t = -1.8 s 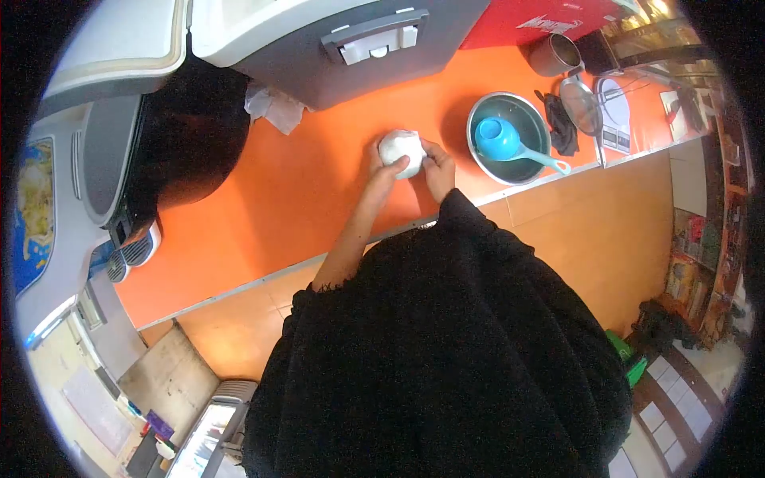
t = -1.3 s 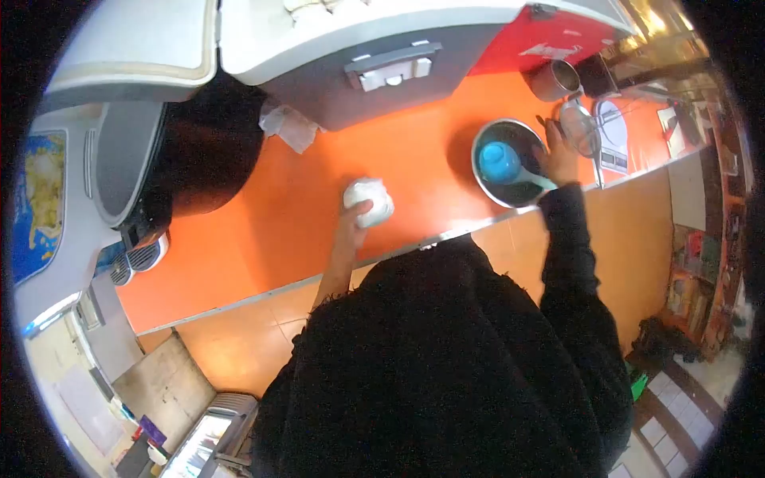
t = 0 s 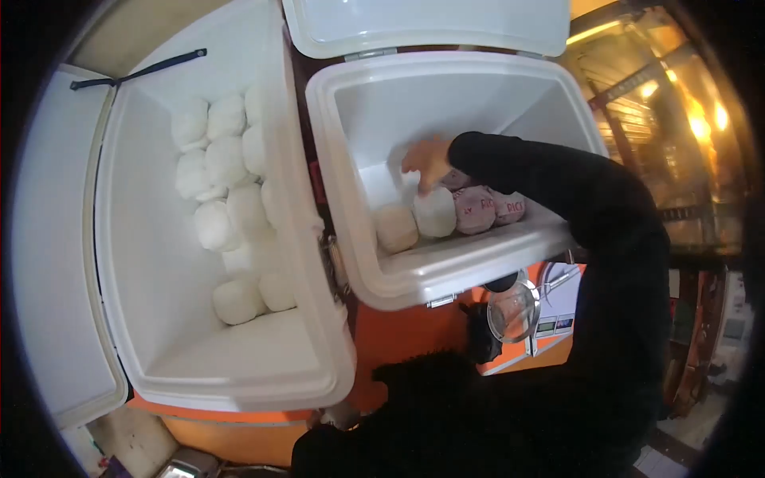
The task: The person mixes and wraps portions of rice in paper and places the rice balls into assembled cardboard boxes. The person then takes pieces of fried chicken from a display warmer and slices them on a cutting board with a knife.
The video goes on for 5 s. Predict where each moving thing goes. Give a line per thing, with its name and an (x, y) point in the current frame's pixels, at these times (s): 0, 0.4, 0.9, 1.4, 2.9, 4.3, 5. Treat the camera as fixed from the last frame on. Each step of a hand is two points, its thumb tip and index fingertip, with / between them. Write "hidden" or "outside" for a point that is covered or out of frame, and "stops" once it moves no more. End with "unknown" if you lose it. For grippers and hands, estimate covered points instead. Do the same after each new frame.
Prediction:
paper-wrapped rice ball: hidden hidden hidden hidden (590, 243) (611, 246) (606, 246)
paper-wrapped rice ball: (435, 212) (435, 212) (432, 214) (460, 172) (644, 245) (650, 238) (643, 240)
left hand: (320, 388)/(335, 379) (364, 349)/(378, 347) (342, 361)/(356, 356) (306, 385)/(318, 371) (607, 234)/(598, 234) (629, 251)/(629, 238) (628, 250)/(627, 237)
right hand: (422, 195)/(410, 171) (422, 223)/(420, 219) (436, 224)/(411, 214) (457, 179)/(414, 173) (631, 244)/(623, 237) (633, 246)/(635, 229) (627, 255)/(628, 228)

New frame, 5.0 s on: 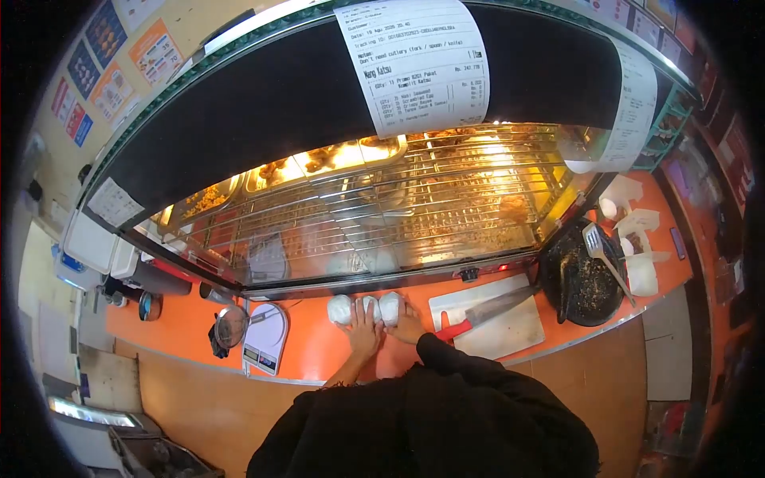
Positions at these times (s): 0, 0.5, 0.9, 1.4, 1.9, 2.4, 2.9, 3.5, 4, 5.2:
left hand: (382, 321)/(371, 303) (382, 326)/(366, 309) (394, 412)/(388, 399) outside outside unknown
right hand: (384, 329)/(402, 296) (396, 323)/(401, 301) (356, 419)/(354, 424) outside outside unknown

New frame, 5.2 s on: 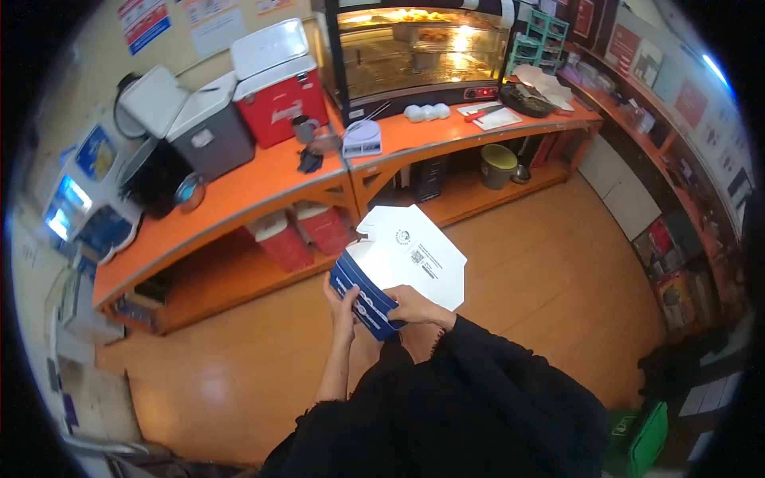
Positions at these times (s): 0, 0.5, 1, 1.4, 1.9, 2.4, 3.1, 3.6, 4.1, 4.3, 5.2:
paper-wrapped rice ball: (428, 112) (428, 112) (428, 112) (428, 112) (428, 112) (428, 112) (428, 112) (428, 112) (428, 112) (428, 112) (432, 91)
blue and white cardboard box: (365, 296) (425, 167) (443, 123) (412, 126) (405, 101) stops
blue and white cardboard box: (394, 269) (451, 163) (453, 118) (466, 71) (454, 104) (463, 82) (445, 104) stops
blue and white cardboard box: hidden hidden hidden (463, 71) (440, 107) (441, 111) (384, 116) (390, 128) (379, 121) (377, 123) (391, 116)
left hand: (357, 294)/(331, 275) (418, 150)/(412, 148) (417, 118)/(418, 124) (394, 135)/(397, 137) (444, 99)/(431, 101) (437, 109)/(429, 115) (376, 116)/(372, 123) (384, 123)/(380, 132) (376, 122)/(373, 128) (373, 124)/(371, 130) (386, 120)/(383, 127)
right hand: (389, 321)/(373, 306) (431, 157)/(429, 154) (447, 110)/(444, 111) (470, 74)/(467, 75) (453, 117)/(454, 117) (469, 86)/(469, 90) (458, 95)/(458, 92) (440, 108)/(432, 102) (450, 100)/(440, 93) (434, 111)/(432, 103) (436, 89)/(430, 88)

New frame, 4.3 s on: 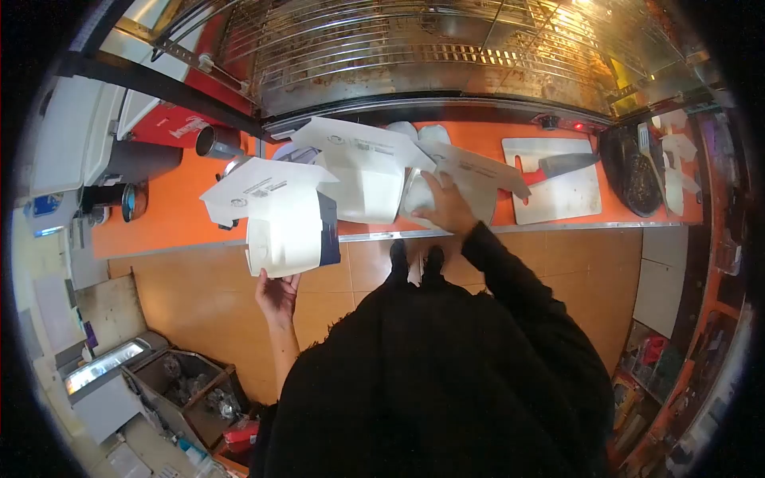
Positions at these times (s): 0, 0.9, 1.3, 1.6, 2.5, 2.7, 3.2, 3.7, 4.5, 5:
paper-wrapped rice ball: (402, 130) (402, 130) (402, 130) (402, 130) (411, 124) (328, 226) (294, 246) (336, 189) (352, 165) (352, 165)
paper-wrapped rice ball: (421, 195) hidden hidden hidden hidden hidden hidden hidden hidden (436, 161)
paper-wrapped rice ball: (433, 136) (458, 125) (313, 252) (309, 286) (308, 255) (308, 249) (287, 264) (242, 281) (246, 239) (344, 251)
blue and white cardboard box: (365, 179) (365, 179) (365, 179) (365, 179) (365, 179) (365, 179) (365, 179) (365, 179) (375, 169) (352, 166)
blue and white cardboard box: (454, 189) (454, 189) (454, 189) (454, 189) (454, 189) (454, 189) (454, 189) (454, 189) (454, 189) (453, 152)
blue and white cardboard box: (288, 227) (314, 211) (339, 246) (313, 261) (317, 234) (308, 234) (294, 251) (241, 265) (250, 217) (365, 250)
left hand: (261, 269)/(271, 252) (284, 264)/(291, 247) (322, 286)/(315, 266) (306, 310)/(310, 290) (318, 290)/(307, 265) (324, 288)/(309, 260) (307, 302)/(287, 273) (262, 311)/(244, 290) (245, 277)/(247, 245) (334, 284)/(337, 252)
right hand: (427, 199)/(435, 172) (462, 141)/(458, 117) (324, 272)/(317, 236) (365, 144)/(370, 138) (401, 144)/(377, 118) (327, 249)/(298, 220) (283, 266)/(273, 234) (320, 197)/(340, 170) (405, 200)/(407, 209) (471, 181)/(460, 185)

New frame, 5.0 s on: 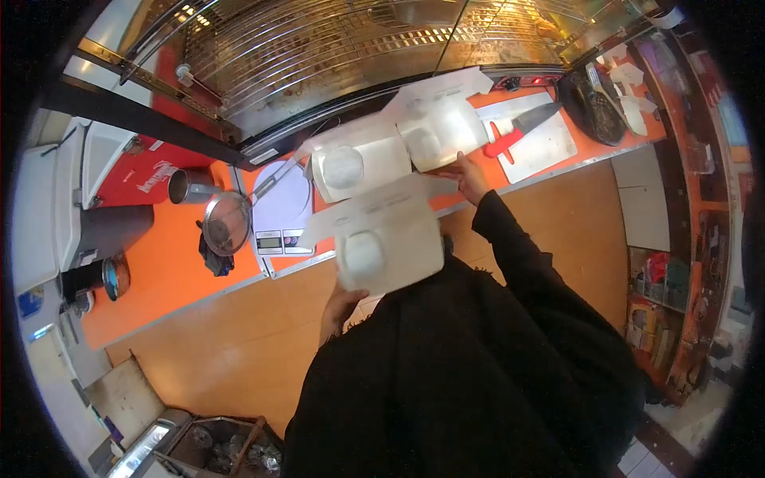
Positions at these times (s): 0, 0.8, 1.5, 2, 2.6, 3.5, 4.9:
paper-wrapped rice ball: (363, 255) (397, 189) stops
blue and white cardboard box: (441, 129) (443, 98) stops
blue and white cardboard box: (387, 245) (423, 180) stops
left hand: (364, 290)/(354, 259) (385, 275)/(370, 272) outside outside outside stops
right hand: (461, 154)/(450, 162) (463, 219)/(461, 214) outside/(342, 476) outside outside stops

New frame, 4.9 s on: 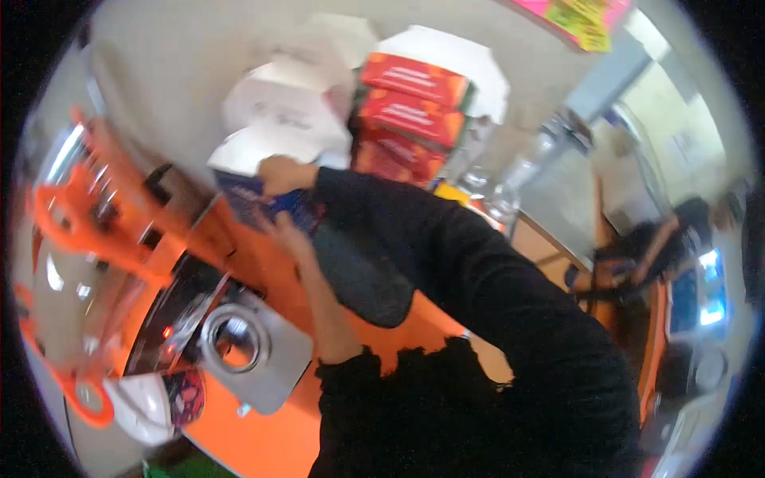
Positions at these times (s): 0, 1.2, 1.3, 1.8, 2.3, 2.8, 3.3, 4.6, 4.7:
blue and white cardboard box: (263, 203) (606, 431) (597, 465) outside outside outside outside stops
blue and white cardboard box: (273, 161) (619, 446) outside outside hidden hidden hidden hidden hidden
left hand: (284, 213)/(259, 204) (600, 439)/(613, 412) (596, 469)/(608, 445) outside outside outside unknown
right hand: (262, 199)/(263, 184) (596, 445)/(601, 433) (590, 474)/(597, 466) outside unknown

